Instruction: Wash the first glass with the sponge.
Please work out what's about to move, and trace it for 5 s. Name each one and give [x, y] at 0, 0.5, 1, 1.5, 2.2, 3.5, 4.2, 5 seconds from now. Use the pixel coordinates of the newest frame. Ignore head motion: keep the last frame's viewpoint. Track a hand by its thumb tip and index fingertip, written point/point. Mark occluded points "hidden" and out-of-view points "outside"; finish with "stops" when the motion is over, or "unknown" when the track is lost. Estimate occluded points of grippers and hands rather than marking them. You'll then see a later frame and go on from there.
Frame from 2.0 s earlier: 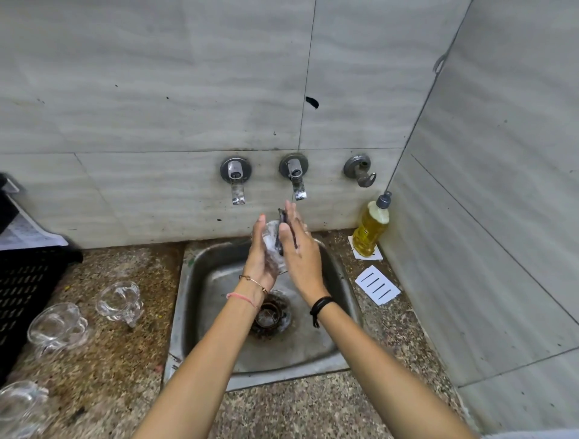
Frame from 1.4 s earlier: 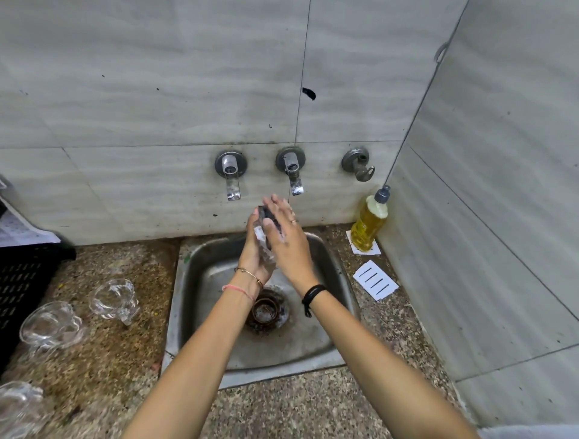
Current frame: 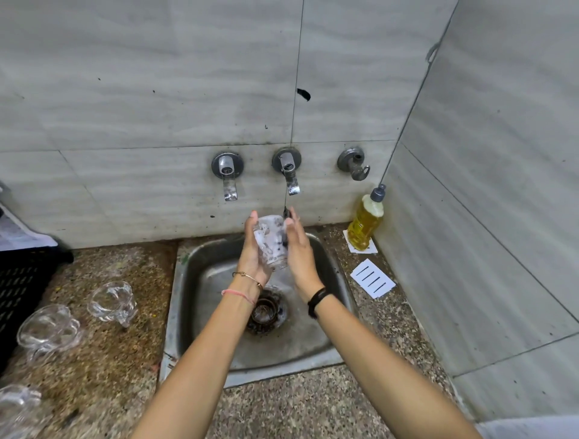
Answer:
clear glass cup: [271, 240] [284, 232] [284, 237] [294, 247] [279, 249] [289, 227] [275, 246] [294, 236]
dark scrub sponge: [287, 220] [301, 223] [296, 220] [292, 219] [274, 221] [308, 250] [269, 225] [297, 210]
left hand: [259, 213]/[287, 220] [270, 208]/[281, 216] [283, 233]/[286, 232] [288, 244]/[288, 248] [284, 239]/[289, 234] [284, 228]/[284, 221] [280, 239]/[283, 232] [287, 241]/[292, 224]
right hand: [286, 220]/[288, 206] [273, 238]/[286, 220] [283, 218]/[290, 212] [296, 204]/[288, 217] [280, 224]/[276, 209] [297, 218]/[279, 230] [273, 227]/[274, 206] [304, 204]/[296, 225]

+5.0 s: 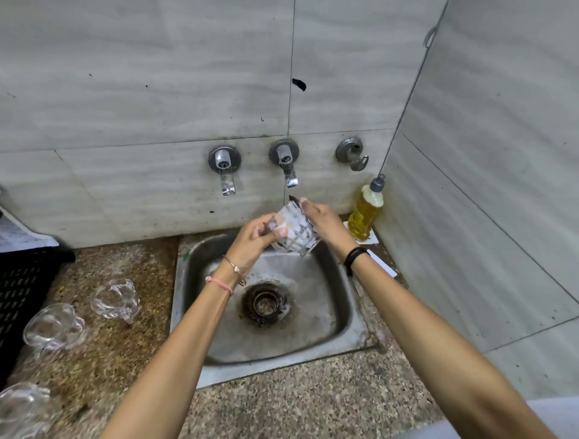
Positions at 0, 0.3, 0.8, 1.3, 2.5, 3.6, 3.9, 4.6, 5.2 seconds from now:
clear glass cup: [293, 230] [289, 227] [282, 225] [278, 229] [274, 219] [279, 238] [276, 231] [284, 225] [291, 217]
dark scrub sponge: [296, 203] [287, 195] [290, 202] [289, 218] [300, 206] [301, 216] [303, 221] [310, 215] [315, 212]
left hand: [286, 234]/[290, 218] [281, 232]/[285, 216] [283, 224]/[285, 215] [280, 224]/[284, 212] [277, 215]/[281, 210] [272, 236]/[280, 228] [270, 227]/[274, 223] [282, 223]/[287, 218] [288, 224]/[288, 207]
right hand: [302, 197]/[295, 218] [291, 198]/[281, 203] [287, 201]/[286, 204] [283, 211]/[275, 196] [287, 202]/[296, 197] [285, 216]/[291, 211] [288, 219]/[292, 213] [304, 209]/[303, 206] [308, 212]/[295, 216]

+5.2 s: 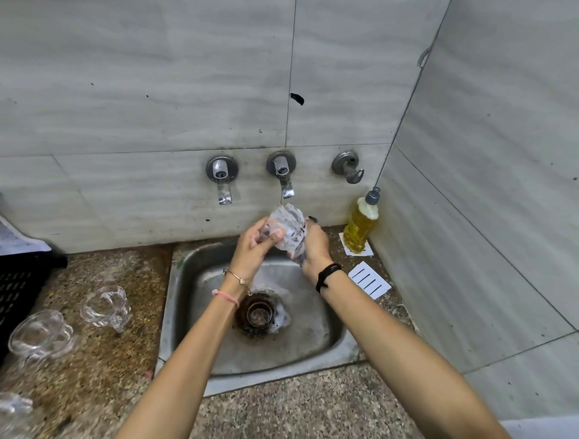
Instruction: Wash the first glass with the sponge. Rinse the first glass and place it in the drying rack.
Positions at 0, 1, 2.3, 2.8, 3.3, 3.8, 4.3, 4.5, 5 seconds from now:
clear glass cup: [286, 227] [287, 264] [279, 259] [282, 247] [283, 250] [279, 277] [276, 283] [274, 282] [279, 260]
dark scrub sponge: [310, 223] [275, 232] [290, 242] [298, 230] [310, 228] [356, 269] [365, 279] [370, 277] [375, 274]
left hand: [283, 234]/[284, 218] [288, 232]/[309, 255] [295, 270]/[290, 261] [304, 267]/[297, 240] [303, 269]/[294, 249] [299, 286]/[284, 268] [296, 287]/[280, 273] [295, 283]/[279, 271] [298, 258]/[291, 255]
right hand: [303, 223]/[290, 226] [271, 220]/[296, 241] [264, 250]/[285, 255] [281, 223]/[291, 240] [296, 217]/[293, 228] [363, 252]/[349, 256] [370, 279]/[373, 279] [378, 277]/[389, 279] [310, 215]/[306, 216]

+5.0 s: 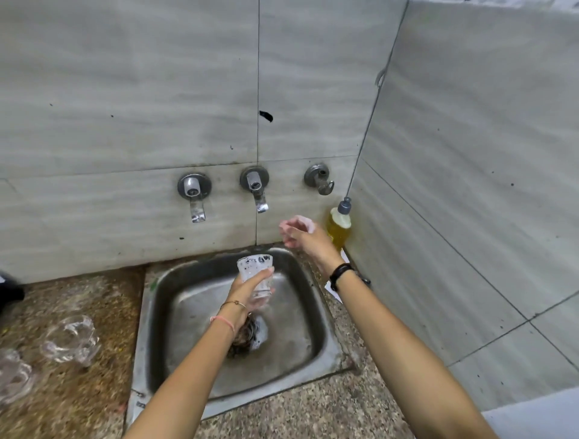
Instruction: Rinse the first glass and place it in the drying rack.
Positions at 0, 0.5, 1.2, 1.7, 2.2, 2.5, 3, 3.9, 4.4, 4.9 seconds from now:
clear glass cup: [256, 274] [257, 248] [256, 245] [245, 260] [247, 242] [249, 246] [254, 247] [262, 247] [242, 239] [251, 231]
left hand: [275, 271]/[268, 268] [268, 238]/[257, 242] [256, 226]/[263, 237] [235, 238]/[257, 246] [231, 224]/[258, 230] [234, 222]/[258, 234] [244, 221]/[265, 231] [247, 218]/[272, 238] [229, 219]/[255, 225] [247, 218]/[260, 227]
right hand: [284, 228]/[281, 229] [241, 184]/[263, 181] [266, 168]/[263, 164] [240, 217]/[238, 229] [253, 226]/[254, 229] [249, 218]/[251, 236] [241, 217]/[251, 238] [267, 227]/[260, 235] [235, 217]/[243, 224] [267, 223]/[259, 228]

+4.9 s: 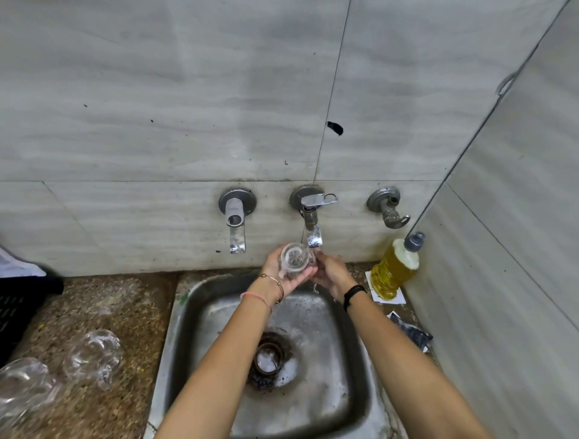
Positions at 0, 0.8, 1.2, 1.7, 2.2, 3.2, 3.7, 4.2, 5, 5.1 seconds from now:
clear glass cup: [296, 260] [301, 276] [289, 264] [287, 263] [290, 259] [296, 260] [291, 255] [290, 286] [288, 268] [288, 262]
left hand: [292, 244]/[307, 256] [294, 258]/[309, 277] [276, 250]/[295, 268] [267, 245]/[296, 258] [280, 253]/[294, 258] [291, 240]/[302, 251] [280, 247]/[304, 259] [282, 263]/[311, 283] [281, 253]/[295, 262] [279, 252]/[294, 260]
right hand: [315, 250]/[304, 256] [318, 264]/[311, 274] [307, 250]/[298, 255] [292, 278]/[280, 271] [300, 279]/[288, 268] [297, 274]/[288, 256] [302, 280]/[288, 266] [281, 250]/[283, 273] [288, 271]/[279, 263] [296, 278]/[280, 266]

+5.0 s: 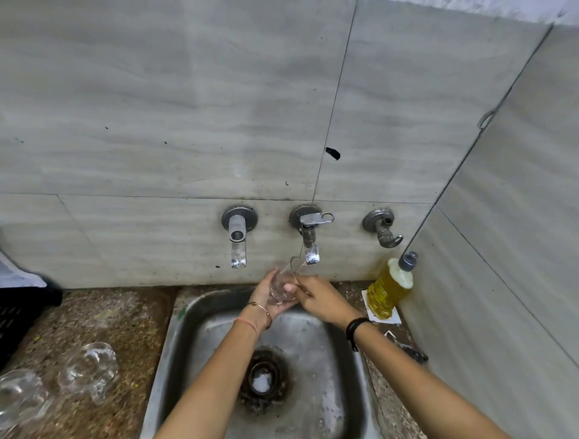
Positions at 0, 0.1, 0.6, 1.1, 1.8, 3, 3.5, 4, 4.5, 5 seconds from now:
clear glass cup: [286, 283] [286, 277] [286, 278] [289, 277] [282, 279] [290, 278] [291, 280] [286, 278] [289, 288] [295, 300]
left hand: [279, 269]/[292, 278] [278, 268]/[292, 275] [276, 267]/[292, 274] [280, 263]/[291, 268] [271, 271]/[285, 274] [273, 268]/[294, 275] [281, 267]/[292, 274] [276, 266]/[288, 272] [282, 269]/[300, 274] [278, 268]/[310, 285]
right hand: [286, 286]/[277, 279] [293, 293]/[278, 281] [298, 298]/[280, 277] [277, 285]/[281, 270] [273, 297]/[268, 280] [291, 303]/[283, 277] [298, 305]/[290, 290] [305, 298]/[285, 280] [310, 306]/[290, 298] [295, 272]/[294, 286]

